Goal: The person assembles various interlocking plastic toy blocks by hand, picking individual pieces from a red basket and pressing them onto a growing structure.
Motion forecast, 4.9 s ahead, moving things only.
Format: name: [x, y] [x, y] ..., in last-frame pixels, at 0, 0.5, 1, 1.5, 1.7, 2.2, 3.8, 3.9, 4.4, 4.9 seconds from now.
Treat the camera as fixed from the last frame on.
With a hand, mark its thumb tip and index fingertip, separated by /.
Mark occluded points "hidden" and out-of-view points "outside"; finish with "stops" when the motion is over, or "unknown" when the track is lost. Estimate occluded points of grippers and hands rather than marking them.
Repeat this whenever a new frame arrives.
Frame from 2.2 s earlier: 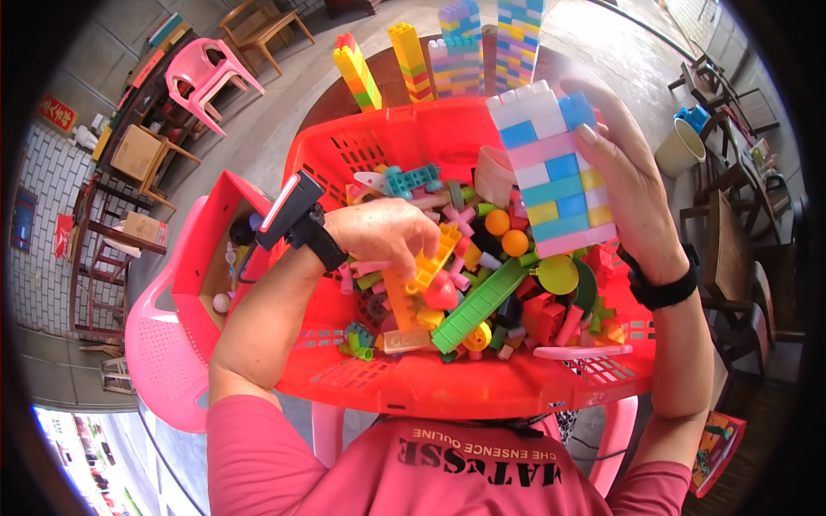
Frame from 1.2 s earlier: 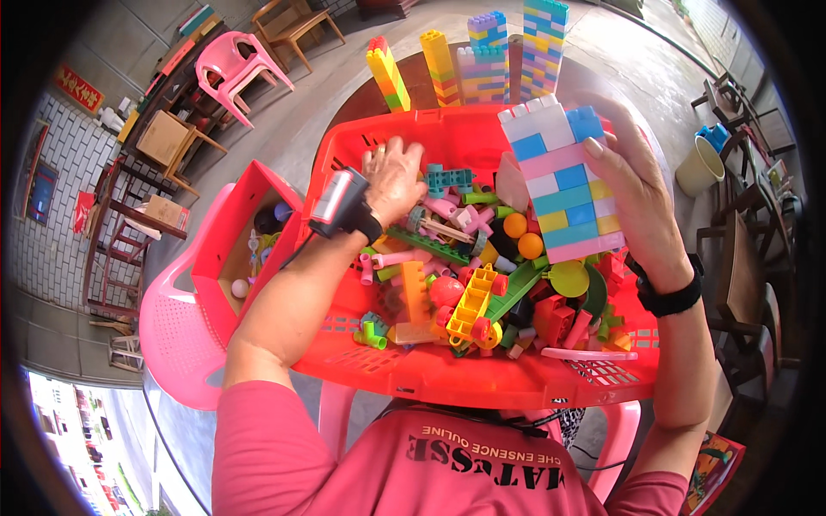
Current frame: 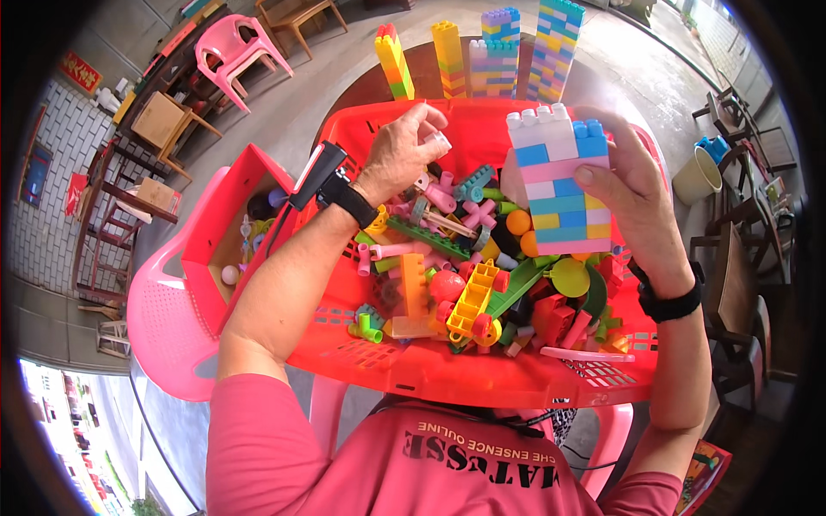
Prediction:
pastel multicolored block wall: [563, 181] [552, 198] [547, 207] [545, 208] [545, 209] [543, 210] [548, 207] [548, 207] [551, 211] [542, 203]
small white block: [440, 142] [453, 144] [445, 148] [424, 161] [435, 132] hidden hidden hidden hidden hidden
yellow toy car base with red wheels: [474, 301] [474, 301] [474, 301] [474, 301] [474, 301] [474, 301] [478, 339] [476, 339] [477, 332] [477, 325]
toy knife with pink handle: hidden hidden hidden [439, 196] [449, 193] [449, 193] [529, 283] [527, 283] [491, 262] [491, 262]
left hand: [445, 142]/[442, 129] [457, 142]/[450, 135] [453, 147]/[448, 136] [427, 153]/[427, 145] [429, 125]/[437, 119] [418, 180]/[429, 180] [502, 303]/[519, 288] [503, 304]/[519, 290] [509, 335]/[512, 317] [419, 217]/[415, 214]
right hand: [575, 168]/[574, 112] [561, 192]/[557, 148] [558, 209]/[555, 161] [566, 211]/[552, 166] [556, 209]/[553, 160] [565, 216]/[551, 167] [569, 216]/[557, 160] [569, 216]/[557, 160] [572, 227]/[561, 168] [567, 216]/[554, 162]

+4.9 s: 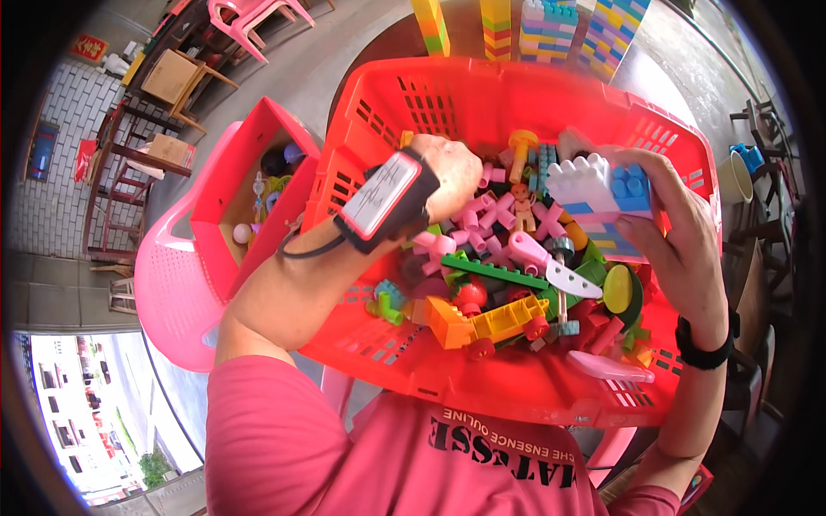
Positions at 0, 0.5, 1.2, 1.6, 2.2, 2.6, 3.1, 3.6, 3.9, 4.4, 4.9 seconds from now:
pastel multicolored block wall: [601, 204] [598, 211] [666, 168] [651, 171] [656, 163] [680, 145] [654, 141] [639, 169] [640, 174] stops
lavender block: hidden hidden [609, 206] [609, 206] [609, 206] [609, 206] [609, 206] [565, 70] [652, 174] [648, 127] [621, 152]
teal studded block: [546, 168] [546, 168] [556, 171] [560, 184] [560, 184] [560, 184] [560, 184] [560, 184] hidden hidden hidden
left hand: [451, 187]/[447, 183] [401, 191]/[401, 187] [526, 211]/[551, 188] [479, 208]/[482, 186] [461, 171]/[450, 153] [541, 191]/[553, 177] [561, 197]/[554, 179] [549, 113]/[534, 93] [604, 190]/[617, 152] [595, 131]/[608, 131] [566, 143]/[593, 154]
right hand: [625, 224]/[622, 160] [621, 226]/[620, 165] [679, 175]/[685, 121] [668, 178]/[677, 126] [673, 164]/[686, 109] [696, 139]/[710, 101] [668, 149]/[690, 106] [652, 167]/[662, 133] [650, 166]/[658, 124] [641, 193]/[671, 140] [558, 240]/[553, 208]

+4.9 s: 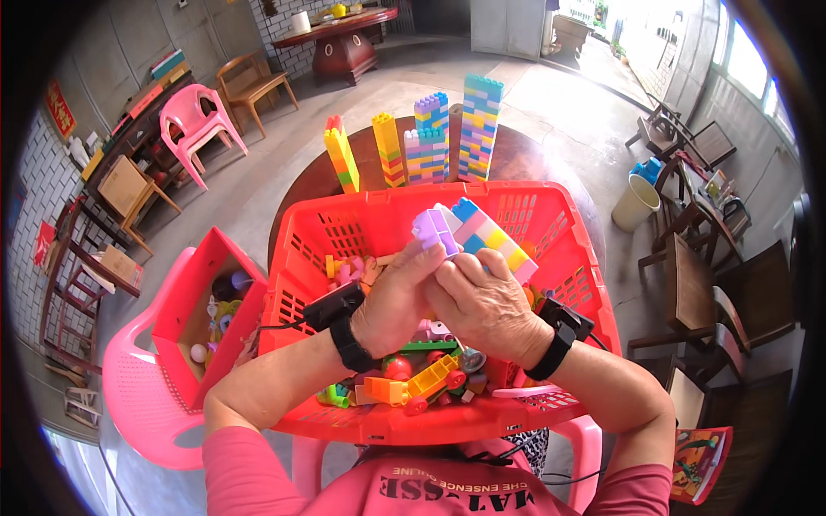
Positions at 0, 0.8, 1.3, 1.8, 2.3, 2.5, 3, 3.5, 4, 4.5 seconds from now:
pastel multicolored block wall: [488, 241] [465, 262] [465, 267] [461, 269] [466, 275] [474, 259] [469, 275] [455, 304] [441, 301] [439, 272]
small white block: hidden [531, 201] [496, 230] [494, 244] [487, 241] [505, 226] [498, 237] [483, 262] [488, 264] hidden
lavender block: [435, 232] [446, 257] [446, 270] [455, 278] [464, 264] [429, 229] [436, 257] [443, 259] [443, 252] hidden
left hand: [428, 238]/[455, 239] [450, 290]/[447, 258] [445, 308]/[440, 269] [448, 308]/[439, 272] [451, 291]/[456, 258] [414, 238]/[425, 221] [431, 270]/[436, 258] [466, 286]/[472, 259] [464, 284]/[465, 263] [425, 222]/[453, 221]
right hand: [446, 305]/[434, 284] [526, 218]/[525, 191] [497, 241]/[497, 218] [488, 258]/[490, 234] [487, 252]/[482, 230] [497, 232]/[494, 214] [496, 247]/[496, 229] [472, 266]/[463, 247] [490, 271]/[490, 259] [488, 258]/[480, 242]

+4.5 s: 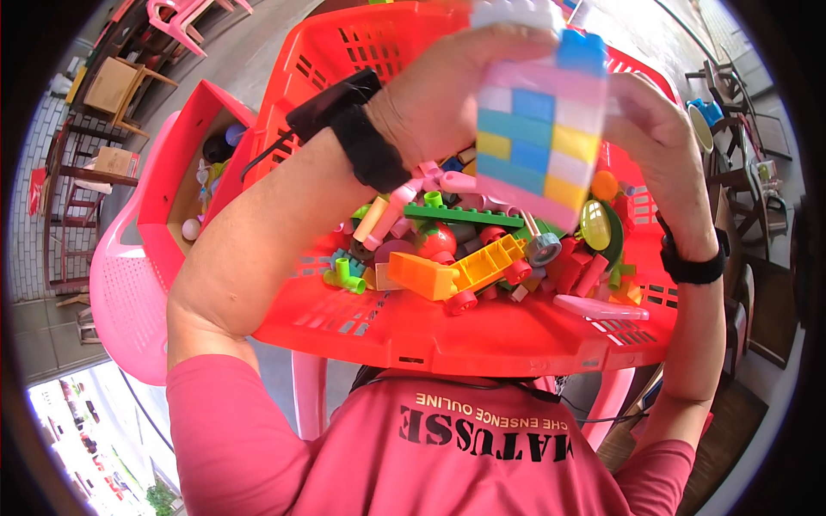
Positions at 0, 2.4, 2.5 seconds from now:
pastel multicolored block wall: [539, 116] [518, 48] [517, 49]
left hand: [536, 34]/[568, 51] outside outside
right hand: [597, 119]/[588, 95] [567, 210]/[555, 136] [567, 210]/[555, 136]

